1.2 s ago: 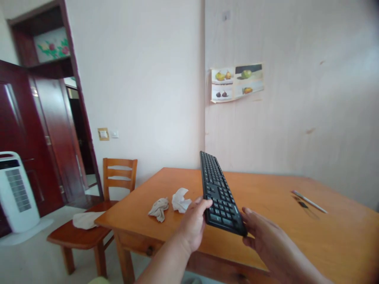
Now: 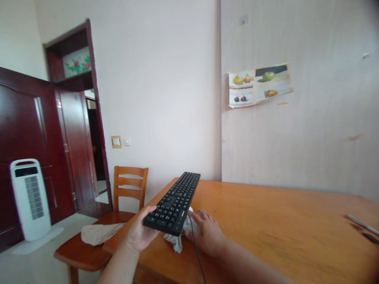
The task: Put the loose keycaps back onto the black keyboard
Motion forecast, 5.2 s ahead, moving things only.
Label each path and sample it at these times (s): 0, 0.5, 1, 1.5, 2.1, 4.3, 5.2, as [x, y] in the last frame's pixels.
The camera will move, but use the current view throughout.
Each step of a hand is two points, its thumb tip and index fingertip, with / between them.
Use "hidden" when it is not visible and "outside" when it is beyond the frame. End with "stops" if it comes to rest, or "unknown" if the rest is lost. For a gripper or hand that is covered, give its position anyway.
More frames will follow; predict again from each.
black keyboard: [176, 200] [173, 207] [177, 207] stops
crumpled white tissues: [185, 230] [198, 216] [200, 215] [207, 213] stops
small white-handled brush: [362, 225] [362, 225] [362, 225] [362, 225] hidden [300, 207] [209, 193]
left hand: [159, 209]/[166, 205] [156, 214]/[159, 212] [164, 211]/[167, 213] [172, 203]/[171, 205] [262, 258]/[256, 244] [254, 248]/[256, 245] [249, 244]/[249, 236]
right hand: [189, 234]/[190, 213] [206, 217]/[200, 213] [208, 217]/[202, 206] [226, 216]/[220, 206] [349, 222]/[349, 221] [313, 217]/[314, 223] [215, 197]/[216, 200]

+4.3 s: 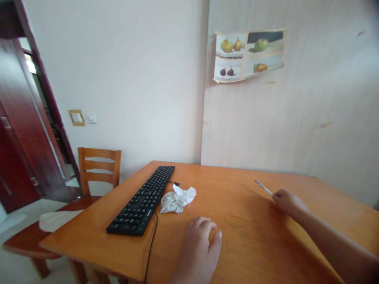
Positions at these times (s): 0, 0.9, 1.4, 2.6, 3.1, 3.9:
crumpled white tissues: [178, 200] [178, 200] [178, 200] [177, 196] [157, 197] [120, 201]
small white-handled brush: [266, 189] [182, 178] [183, 183] stops
left hand: [217, 234]/[219, 231] [212, 231]/[214, 222] [215, 232]/[215, 223] [193, 221]/[188, 201] [154, 211]/[160, 193] [112, 208]/[124, 198]
right hand: [275, 197]/[275, 202] [190, 181]/[190, 185] [186, 183]/[188, 180] [181, 199]/[183, 202] [167, 201]/[160, 210] [175, 209]/[176, 218]

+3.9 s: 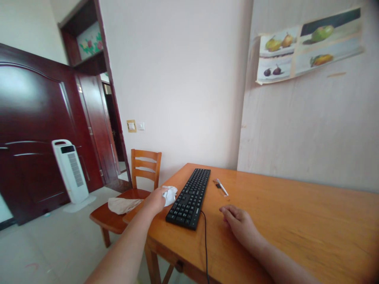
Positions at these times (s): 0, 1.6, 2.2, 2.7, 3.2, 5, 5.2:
left hand: [164, 199]/[172, 192] outside outside outside outside unknown
right hand: [222, 210]/[223, 219] outside outside outside outside outside outside

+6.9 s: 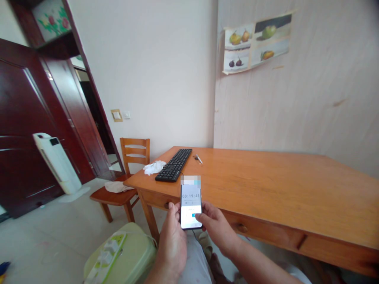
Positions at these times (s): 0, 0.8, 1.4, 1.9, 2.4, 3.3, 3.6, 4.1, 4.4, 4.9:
black smartphone: [191, 204] [192, 204] [198, 208] [196, 208] [192, 205] [193, 206] [191, 205] [186, 199] [184, 196] [185, 196]
left hand: [174, 205]/[186, 200] [177, 205]/[187, 203] [185, 215]/[186, 210] [181, 207]/[190, 206] [176, 206]/[186, 204] [177, 206]/[188, 206] [177, 205]/[187, 203] [171, 200]/[181, 198] [169, 197]/[179, 196] [170, 197]/[179, 195]
right hand: [197, 217]/[192, 209] [199, 204]/[196, 193] unknown

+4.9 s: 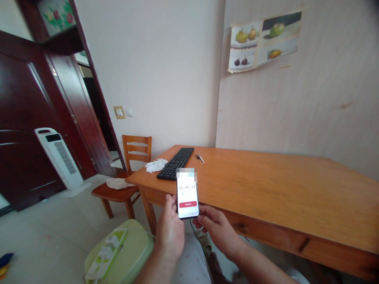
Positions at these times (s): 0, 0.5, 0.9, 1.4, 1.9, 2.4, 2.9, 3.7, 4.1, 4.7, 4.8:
black smartphone: [188, 194] [187, 196] [185, 198] [185, 197] [183, 198] [182, 199] [177, 200] [142, 235] [140, 242] [138, 254] [138, 253]
left hand: [172, 195]/[181, 194] [173, 196]/[183, 195] [175, 201]/[181, 198] [191, 211]/[179, 197] [196, 213]/[178, 197] [195, 215]/[179, 199] [187, 214]/[172, 200] [152, 244]/[143, 239] [149, 253]/[137, 254] [148, 262]/[136, 267] [149, 260]/[136, 265]
right hand: [198, 217]/[192, 214] [198, 219]/[191, 214] [196, 219]/[189, 217] [196, 219]/[188, 214] [194, 221]/[186, 215] [193, 226]/[184, 220] [192, 224]/[186, 212] [210, 193]/[209, 183] [208, 192]/[209, 179] [206, 194]/[208, 180] [206, 195]/[207, 180]

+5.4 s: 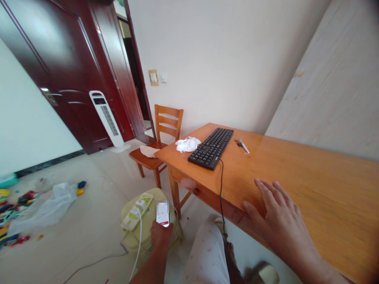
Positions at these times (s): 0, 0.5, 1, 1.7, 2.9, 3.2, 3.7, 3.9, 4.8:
left hand: [170, 223]/[160, 223] [166, 222]/[160, 222] [170, 221]/[161, 221] [166, 225]/[158, 224] [167, 221]/[157, 221] [167, 221]/[156, 220] [172, 221]/[163, 217] [179, 218]/[175, 214] [186, 181]/[188, 186]
right hand: [249, 205]/[258, 181] [248, 205]/[258, 181] [248, 205]/[258, 181] [249, 205]/[258, 182] [249, 206]/[257, 182] [249, 206]/[257, 182] [251, 205]/[256, 182] [252, 204]/[257, 183] [281, 198]/[276, 209]

